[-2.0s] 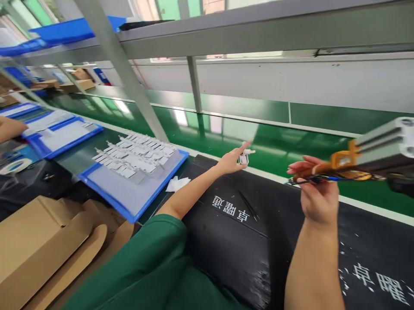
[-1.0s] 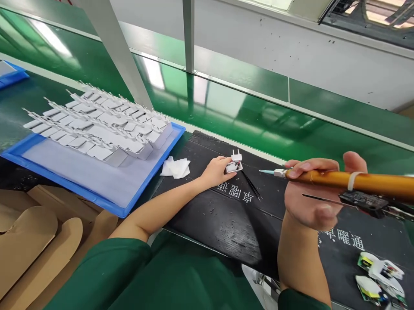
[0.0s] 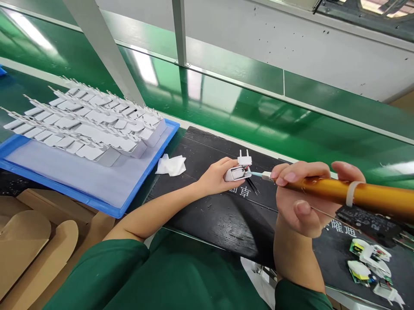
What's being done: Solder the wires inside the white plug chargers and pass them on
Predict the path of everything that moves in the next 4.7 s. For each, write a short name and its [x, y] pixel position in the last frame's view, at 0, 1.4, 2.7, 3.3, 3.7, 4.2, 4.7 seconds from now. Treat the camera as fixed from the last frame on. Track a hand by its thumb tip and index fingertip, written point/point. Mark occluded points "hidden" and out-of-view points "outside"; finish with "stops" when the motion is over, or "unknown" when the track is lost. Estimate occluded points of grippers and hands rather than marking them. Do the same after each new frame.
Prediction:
white plug charger: [239, 170] [249, 179] [232, 169] [232, 170] [229, 171] [234, 172] [233, 178]
orange pen-shaped dispenser tool: [356, 195] hidden [324, 158] [326, 157] [334, 158] [344, 158] [358, 159]
left hand: [241, 181]/[242, 167] [253, 193]/[254, 175] [242, 172]/[238, 165] [234, 182]/[233, 169] [235, 183]/[234, 163] [233, 179]/[238, 170] [236, 184]/[237, 176]
right hand: [296, 200]/[339, 167] [310, 244]/[349, 188] [320, 174]/[341, 140] [319, 173]/[339, 142] [315, 174]/[333, 146] [313, 173]/[336, 142] [312, 175]/[335, 145]

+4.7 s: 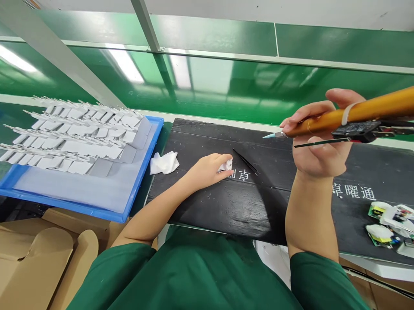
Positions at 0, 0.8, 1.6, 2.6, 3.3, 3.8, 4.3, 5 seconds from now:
white plug charger: [227, 164] [228, 162] [196, 135] [168, 124] [166, 124] [165, 126] stops
orange pen-shaped dispenser tool: [353, 114] [365, 111] [350, 113] outside outside stops
left hand: [231, 170]/[232, 161] [229, 168]/[227, 153] [198, 131]/[190, 125] [170, 130]/[161, 119] [170, 130]/[160, 119] [173, 127]/[158, 116] [170, 125]/[153, 106] [154, 121]/[155, 118]
right hand: [303, 146]/[328, 102] [306, 145]/[336, 96] [308, 140]/[340, 91] [364, 128]/[376, 114] [291, 129]/[293, 127] [280, 130]/[281, 128] [279, 132]/[275, 132] [192, 178]/[187, 167]

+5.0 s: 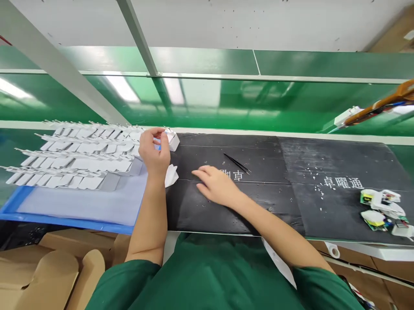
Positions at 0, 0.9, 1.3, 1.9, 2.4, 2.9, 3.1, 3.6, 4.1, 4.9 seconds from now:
white plug charger: [346, 116] [346, 116] [346, 116] [346, 116] [346, 116] [346, 116] [346, 116] [346, 116] [246, 109] hidden
crumpled white tissue: [171, 176] [322, 183] [225, 202] [178, 192] [319, 172] [287, 179] [313, 171] [229, 173] stops
black tweezers: [237, 163] [237, 163] [228, 167] [185, 127] [199, 137] [200, 139] [204, 141] [199, 148] [192, 151] [192, 151]
left hand: [164, 134]/[165, 131] [222, 164]/[230, 157] [219, 165]/[224, 163] [182, 135]/[181, 134] [194, 143]/[193, 140] [194, 146]/[194, 143] [197, 148]/[197, 147] [196, 151]/[198, 149] [197, 149]/[201, 144] [218, 156]/[228, 144]
right hand: [200, 183]/[193, 174] [323, 191]/[316, 182] [244, 209]/[234, 205] [185, 203]/[177, 201] [302, 183]/[298, 167] [283, 193]/[275, 184] [306, 188]/[302, 176] [264, 133]/[270, 121] [256, 112]/[259, 108] [226, 168]/[232, 146]

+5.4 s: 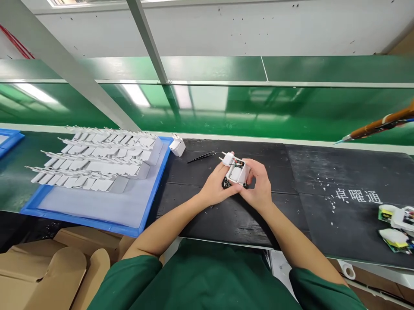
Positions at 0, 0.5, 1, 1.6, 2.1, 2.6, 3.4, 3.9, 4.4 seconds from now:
white plug charger: [237, 170] [201, 166] [161, 185] [182, 171] [181, 163] [171, 165] [188, 171] [193, 181] [197, 181]
orange pen-shaped dispenser tool: [385, 123] [385, 123] [385, 123] [319, 110] [264, 158] [264, 160] [272, 177] hidden hidden
left hand: [242, 187]/[238, 157] [228, 166]/[224, 155] [227, 166]/[228, 160] [230, 170]/[227, 157] [228, 170]/[226, 156] [230, 172]/[226, 157] [235, 176]/[233, 161] [240, 187]/[237, 168] [242, 186]/[238, 167]
right hand: [233, 179]/[244, 162] [254, 169]/[256, 158] unknown

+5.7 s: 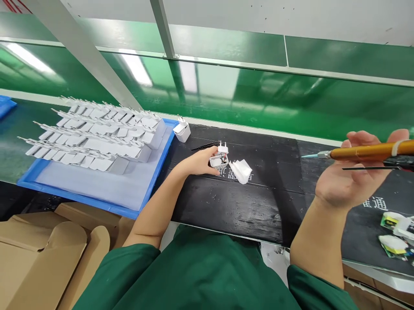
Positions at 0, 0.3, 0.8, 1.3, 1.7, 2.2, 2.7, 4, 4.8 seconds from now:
white plug charger: [219, 158] [220, 157] [223, 154] [220, 157] [222, 159] [224, 161] [218, 152] [187, 130] [189, 133]
orange pen-shaped dispenser tool: [378, 152] [365, 152] [370, 151] [375, 151] [374, 151] [376, 151] [375, 151] [377, 150] outside
left hand: [218, 172]/[220, 158] [221, 164]/[225, 152] [225, 157]/[229, 149] [225, 161]/[229, 155] [228, 163]/[229, 157] [225, 166]/[228, 153] [220, 138]/[221, 142] [193, 133]/[174, 112] [205, 134]/[197, 115]
right hand: [357, 164]/[393, 134] [355, 163]/[388, 143] [358, 166]/[387, 143] [352, 166]/[387, 144] [352, 165]/[387, 143] [352, 166]/[387, 144] [352, 167]/[386, 144] [353, 164]/[384, 145] [374, 154]/[399, 141]

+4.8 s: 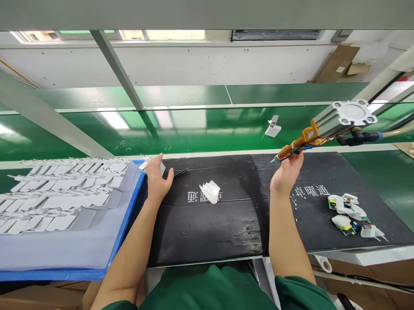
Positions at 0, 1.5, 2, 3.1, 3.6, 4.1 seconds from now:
white plug charger: [273, 128] hidden [200, 181] [197, 173] [203, 168] [191, 169]
orange pen-shaped dispenser tool: [312, 138] [299, 141] [291, 139] [248, 145] [228, 143] [241, 148]
right hand: [283, 158]/[294, 146] [302, 161]/[303, 153] [265, 164]/[269, 153] [206, 171]/[207, 157] [210, 170]/[207, 155] [214, 173]/[214, 144]

